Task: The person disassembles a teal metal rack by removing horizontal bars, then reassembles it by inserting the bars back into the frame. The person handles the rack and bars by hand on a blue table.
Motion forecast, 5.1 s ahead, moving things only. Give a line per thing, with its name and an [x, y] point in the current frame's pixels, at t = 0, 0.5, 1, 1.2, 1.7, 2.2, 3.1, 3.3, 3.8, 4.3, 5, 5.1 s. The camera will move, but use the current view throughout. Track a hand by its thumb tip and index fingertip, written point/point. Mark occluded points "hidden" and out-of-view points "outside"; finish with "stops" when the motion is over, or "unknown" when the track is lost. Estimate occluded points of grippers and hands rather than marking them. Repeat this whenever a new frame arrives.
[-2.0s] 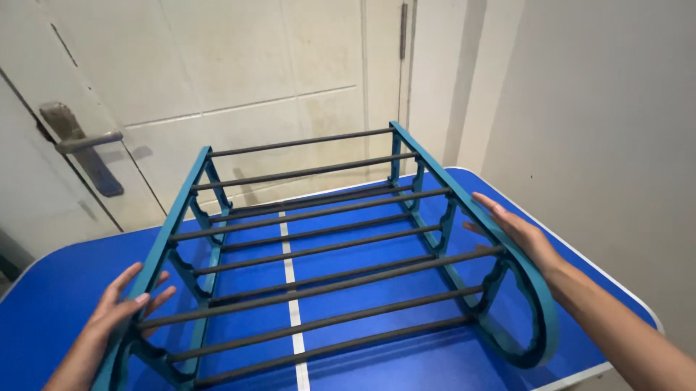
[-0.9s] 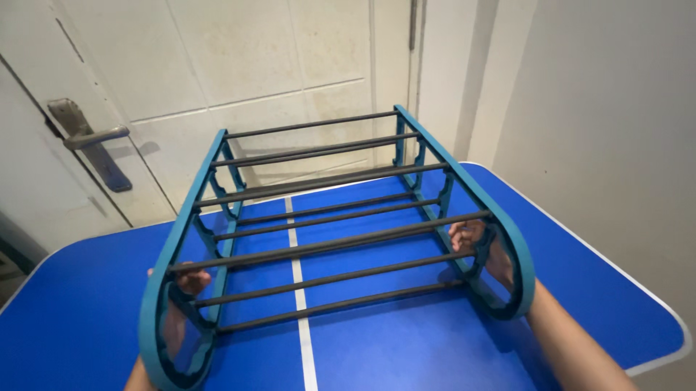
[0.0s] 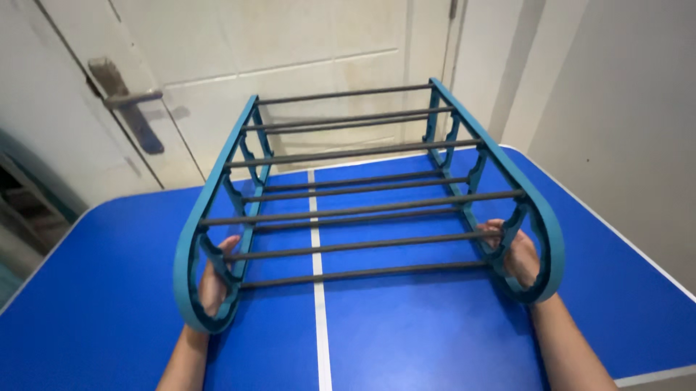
teal shoe rack with dark bars: [357, 182] [363, 183] [365, 181] [365, 179] [364, 182] [359, 181] [370, 183] [368, 185] [357, 182] [362, 194] [369, 153] [366, 121]
left hand: [213, 251]/[233, 241] [209, 252]/[224, 243] [208, 251]/[228, 235] [207, 253]/[228, 234] [213, 255]/[238, 240] [208, 252]/[244, 248] [221, 243]/[249, 245] [222, 241]/[249, 245] [165, 238]/[182, 231] [188, 228]/[190, 236] [167, 203]/[163, 189] [149, 191]/[143, 176]
right hand: [506, 222]/[490, 221] [508, 226]/[498, 221] [518, 218]/[495, 209] [522, 217]/[495, 207] [523, 217]/[487, 214] [521, 217]/[484, 217] [538, 220]/[521, 221] [536, 221]/[520, 223] [522, 237]/[502, 238] [498, 199]/[496, 202] [530, 213]/[532, 192] [523, 218]/[530, 193]

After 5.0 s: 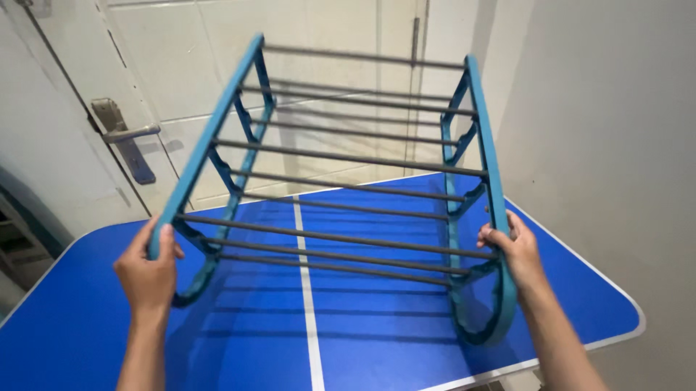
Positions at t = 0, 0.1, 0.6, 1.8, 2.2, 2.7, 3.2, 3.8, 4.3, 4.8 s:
teal shoe rack with dark bars: [348, 179] [345, 153] [367, 95] [344, 164] [358, 156] [365, 150] [356, 146] [333, 146] [331, 146] [328, 152]
left hand: [167, 225]/[162, 213] [153, 213]/[146, 201] [206, 218]/[173, 195] [254, 219]/[257, 197] [246, 246]/[252, 230] [242, 252]/[251, 252] [239, 250]/[245, 250] [235, 268]/[213, 252] [299, 250]/[306, 256] [300, 248]/[304, 250]
right hand: [484, 229]/[486, 212] [479, 233]/[484, 212] [466, 247]/[482, 222] [399, 303]/[395, 307] [383, 304]/[396, 277] [411, 259]/[414, 264] [404, 241]/[412, 266] [371, 243]/[380, 266] [370, 243]/[377, 266] [406, 251]/[412, 238]

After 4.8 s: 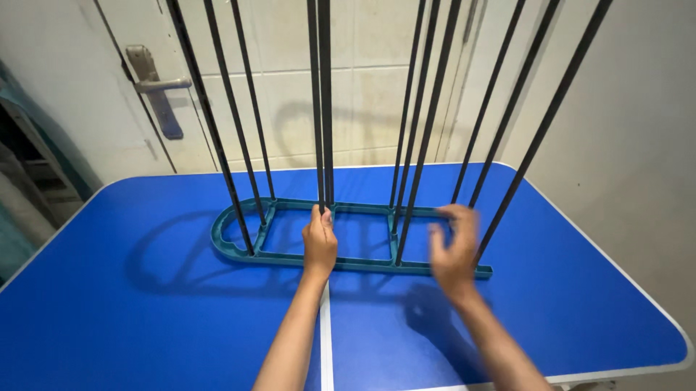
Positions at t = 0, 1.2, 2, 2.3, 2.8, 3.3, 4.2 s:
teal shoe rack with dark bars: [364, 114] [346, 101] [353, 103] [359, 107] [364, 116] [349, 111] [357, 105]
left hand: [326, 210]/[330, 213] [304, 212]/[292, 198] [316, 227]/[324, 216] [313, 228]/[312, 216] [280, 219]/[288, 211] [295, 226]/[289, 213] [315, 224]/[328, 243]
right hand: [436, 224]/[443, 211] [410, 233]/[403, 255] [437, 209]/[439, 197] [427, 228]/[428, 244] [396, 246]/[400, 266] [372, 228]/[374, 247] [357, 236]/[358, 257]

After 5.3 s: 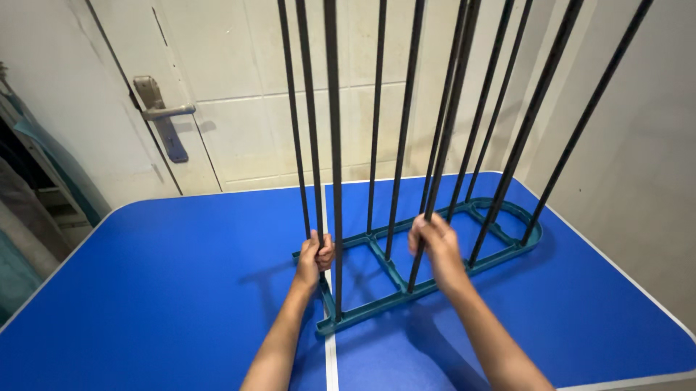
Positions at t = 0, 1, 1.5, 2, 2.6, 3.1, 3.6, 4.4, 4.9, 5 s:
teal shoe rack with dark bars: [424, 130] [388, 130] [396, 136] [399, 135] [399, 140] [411, 132] [379, 130] [359, 136] [355, 135] [353, 136]
left hand: [311, 229]/[319, 255] [233, 246]/[238, 247] [334, 221]/[325, 201] [348, 212]/[353, 215] [347, 216]/[354, 215] [353, 221]/[353, 207] [324, 224]/[328, 226] [291, 221]/[300, 228] [317, 232]/[311, 219] [348, 239]/[348, 228]
right hand: [417, 220]/[418, 227] [337, 221]/[339, 240] [447, 210]/[465, 193] [435, 213]/[434, 229] [434, 214]/[438, 232] [437, 215]/[435, 232] [407, 218]/[403, 233] [374, 181]/[380, 201] stops

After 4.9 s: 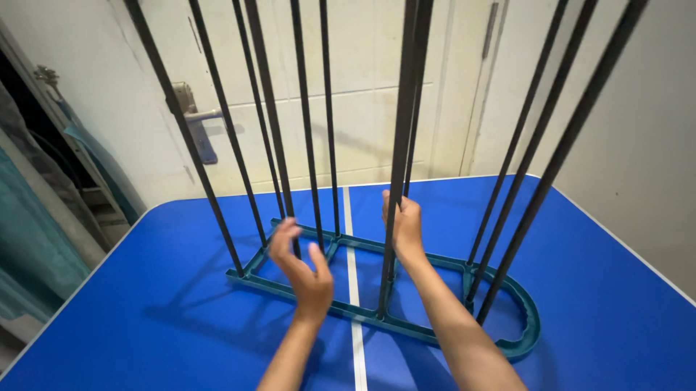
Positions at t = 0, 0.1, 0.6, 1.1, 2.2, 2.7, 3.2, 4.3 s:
teal shoe rack with dark bars: [364, 141] [363, 141] [366, 145] [363, 147] [367, 150] [353, 151] [351, 147] [361, 147]
left hand: [315, 242]/[309, 229] [348, 251]/[349, 240] [382, 267]/[393, 279] [377, 269]/[390, 284] [373, 261]/[385, 278] [370, 258]/[383, 270] stops
right hand: [387, 191]/[391, 215] [387, 192]/[390, 215] [389, 194]/[395, 217] [392, 210]/[392, 211] [471, 251]/[472, 277] [466, 231]/[469, 259] [464, 238]/[467, 266] [473, 233]/[486, 257]

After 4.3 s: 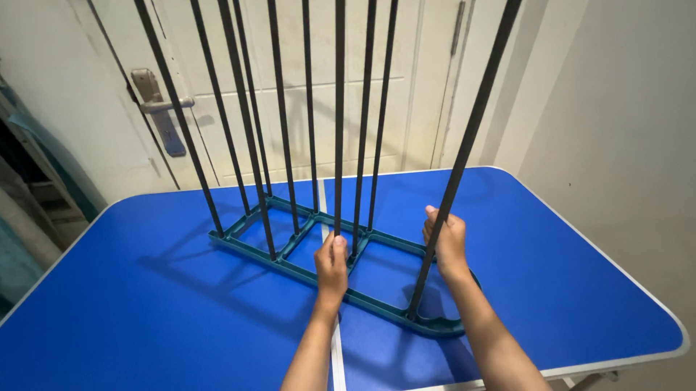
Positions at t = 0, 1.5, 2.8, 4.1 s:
teal shoe rack with dark bars: [324, 130] [326, 128] [346, 128] [398, 104]
left hand: [338, 237]/[345, 249] [333, 239]/[342, 251] [359, 291]/[353, 280] [223, 145]/[162, 93]
right hand: [428, 209]/[439, 230] [433, 343]/[432, 319] [470, 316]/[470, 308] [529, 220]/[537, 208]

